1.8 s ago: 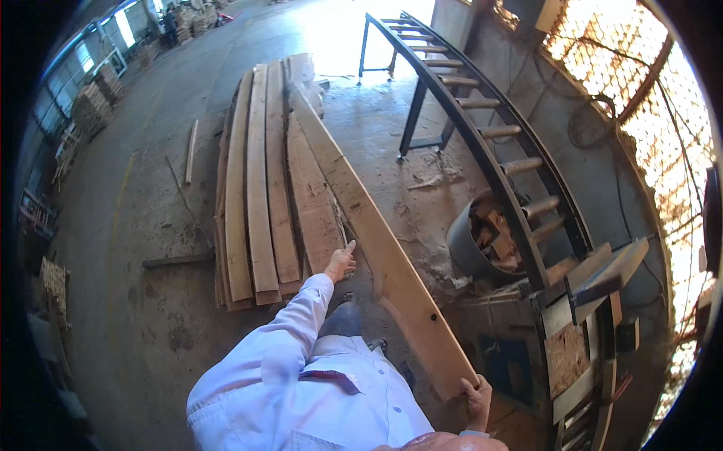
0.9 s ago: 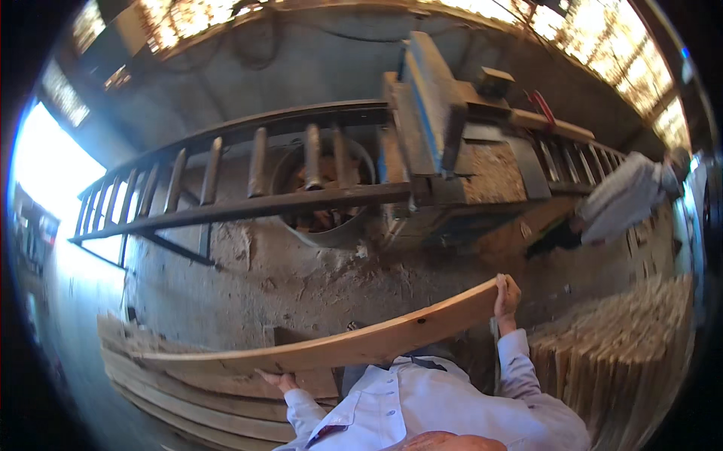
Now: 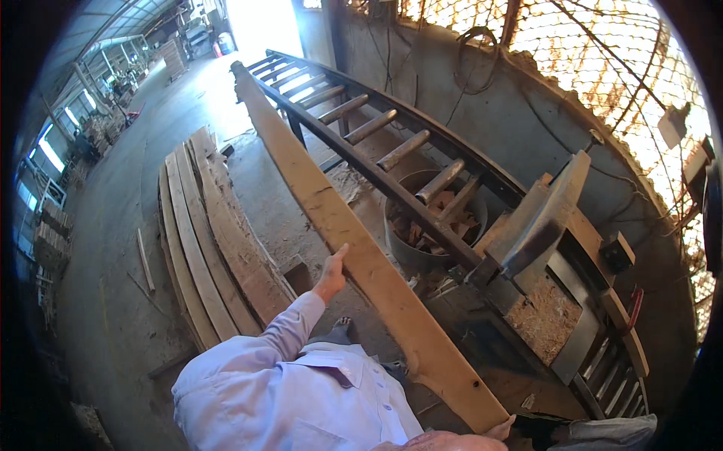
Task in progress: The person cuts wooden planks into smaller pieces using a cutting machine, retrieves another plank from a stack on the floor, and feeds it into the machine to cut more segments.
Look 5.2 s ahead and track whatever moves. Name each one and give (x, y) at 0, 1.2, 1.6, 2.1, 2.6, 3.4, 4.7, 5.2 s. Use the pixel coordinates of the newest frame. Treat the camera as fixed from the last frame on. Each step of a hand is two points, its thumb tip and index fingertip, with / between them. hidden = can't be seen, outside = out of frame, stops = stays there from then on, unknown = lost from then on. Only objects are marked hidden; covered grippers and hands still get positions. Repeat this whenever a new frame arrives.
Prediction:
long wooden plank with a rough bark end: (345, 231) (471, 210) (483, 196) (479, 180) (474, 192) (481, 190) (501, 200) (496, 198)
left hand: (343, 244)/(351, 243) (422, 186)/(419, 191) (444, 185)/(432, 198) (438, 185)/(438, 192) (450, 199)/(446, 195) (442, 192)/(441, 178) (461, 179)/(455, 188) (460, 182)/(455, 190)
right hand: (520, 409)/(513, 410) (591, 331)/(571, 324) (584, 320)/(584, 329) (581, 316)/(585, 322) (582, 317)/(585, 323) (579, 311)/(581, 317) (583, 317)/(586, 326) (584, 318)/(587, 326)

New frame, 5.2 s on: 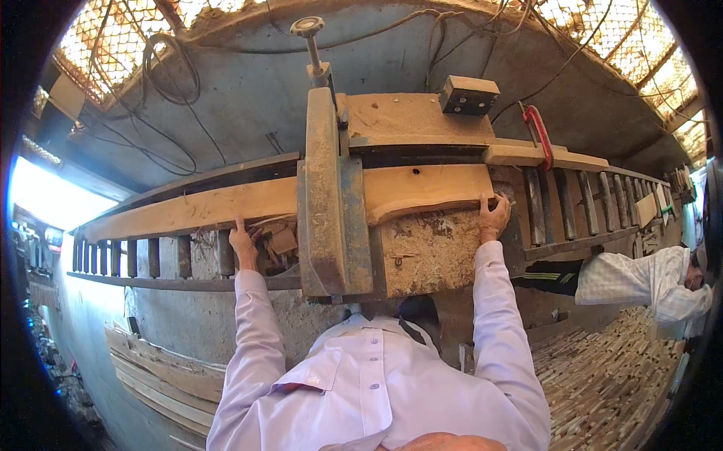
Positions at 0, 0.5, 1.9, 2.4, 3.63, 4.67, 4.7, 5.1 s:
long wooden plank with a rough bark end: (273, 198) (277, 194) (236, 202) (232, 202) (272, 200) stops
left hand: (237, 215)/(244, 221) (233, 216)/(241, 221) (268, 231)/(270, 223) (227, 215)/(239, 216) (232, 217)/(239, 220) (233, 216)/(239, 220) (232, 216)/(239, 220) (231, 213)/(236, 215)
right hand: (484, 194)/(496, 195) (426, 209)/(422, 204) (484, 218)/(500, 209) (478, 203)/(492, 195) (488, 203)/(494, 196) (479, 199)/(491, 193) (478, 198)/(490, 192) (483, 207)/(492, 201)

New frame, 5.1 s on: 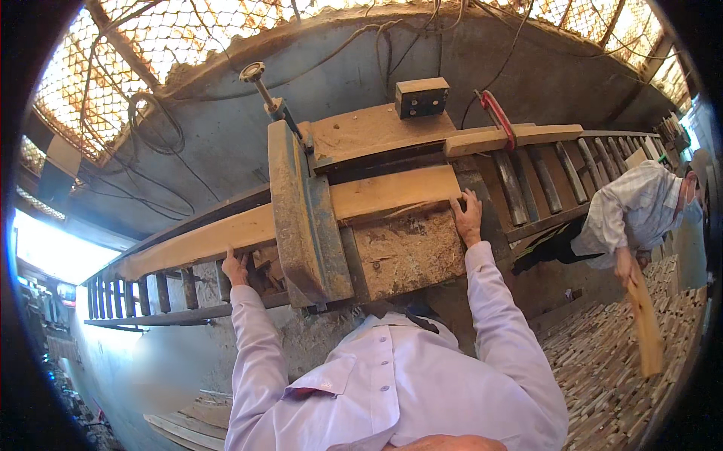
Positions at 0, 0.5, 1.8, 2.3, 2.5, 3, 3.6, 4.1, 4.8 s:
long wooden plank with a rough bark end: (260, 224) (250, 241) (234, 232) (238, 227) (238, 230) (251, 230) (266, 226) (267, 224) (264, 235)
left hand: (228, 245)/(233, 246) (270, 256)/(277, 257) (244, 252)/(255, 248) (241, 245)/(255, 249) (245, 245)/(260, 254) (231, 250)/(241, 250) (234, 247)/(243, 247) (231, 246)/(242, 249) (235, 251)/(240, 253)
right hand: (453, 199)/(464, 192) (444, 220)/(438, 221) (444, 198)/(461, 186) (447, 193)/(459, 186) (451, 190)/(463, 187) (455, 189)/(463, 186) (458, 189)/(464, 186) (452, 189)/(463, 185) (467, 209)/(475, 204)

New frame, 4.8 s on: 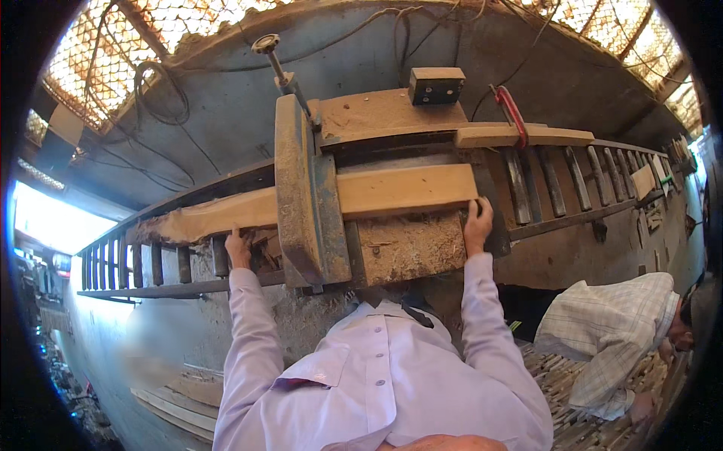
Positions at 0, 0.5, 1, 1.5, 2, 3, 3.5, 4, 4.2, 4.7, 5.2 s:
long wooden plank with a rough bark end: (267, 207) (239, 218) (225, 218) (250, 213) (251, 201) (334, 182) (267, 193) (261, 202) (275, 189) stops
short cut wooden piece: hidden (458, 201) (507, 205) (564, 202) (555, 193) stops
left hand: (235, 222)/(240, 225) (283, 241)/(280, 236) (287, 247)/(282, 235) (244, 229)/(250, 228) (239, 226)/(247, 232) (280, 207)/(288, 213) (242, 208)/(251, 211) (235, 224)/(237, 223) (243, 204)/(250, 210) (249, 205)/(262, 209) (272, 203)/(282, 206)
right hand: (476, 204)/(484, 200) (447, 215)/(448, 220) (499, 217)/(500, 220) (526, 211)/(537, 210) (464, 197)/(481, 188) (457, 181)/(468, 173) (462, 178)/(475, 170) (452, 173)/(462, 164) (463, 179)/(479, 173) stops

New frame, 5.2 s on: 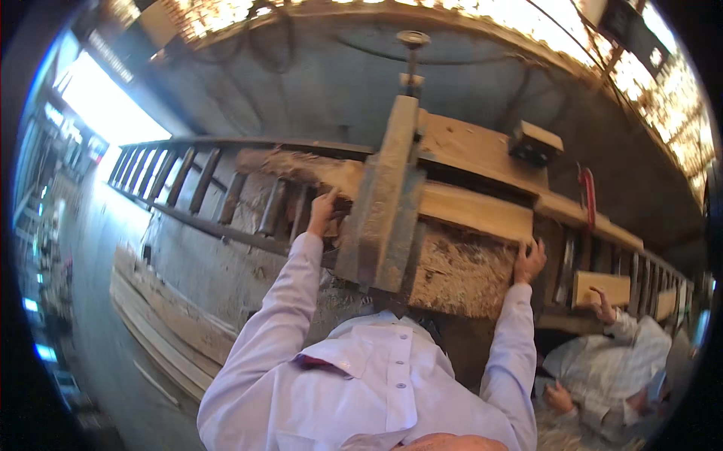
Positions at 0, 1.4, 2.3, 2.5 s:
long wooden plank with a rough bark end: (350, 178) (252, 308) hidden hidden
short cut wooden piece: hidden (485, 217) (474, 235) (510, 248)
left hand: (337, 189)/(344, 196) (273, 322)/(279, 319) (369, 412)/(366, 411) (338, 374)/(336, 374)
right hand: (522, 240)/(531, 237) (491, 234)/(482, 236) (505, 248)/(495, 244) (537, 264)/(528, 261)

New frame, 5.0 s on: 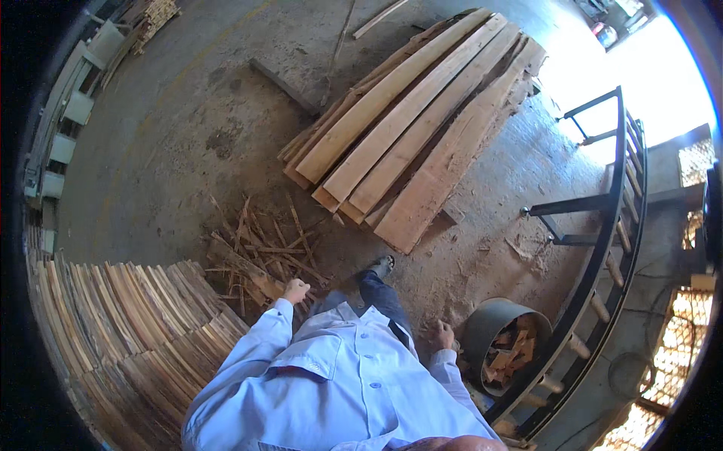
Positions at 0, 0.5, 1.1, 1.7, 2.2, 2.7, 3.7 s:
long smooth pale wooden plank: (407, 110) (407, 110) (401, 124) (392, 134) (400, 133) (422, 95) (489, 185)
left hand: (310, 283)/(307, 289) (323, 220)/(315, 220) (349, 201)/(337, 191) (350, 202)/(338, 197) (356, 225)/(352, 214) (360, 208)/(362, 213) (395, 325)/(383, 329)
right hand: (439, 320)/(437, 324) (448, 311)/(450, 311) (393, 331)/(391, 337) (381, 280)/(380, 286) (390, 294)/(390, 300) (368, 235)/(370, 239) (437, 341)/(433, 337)

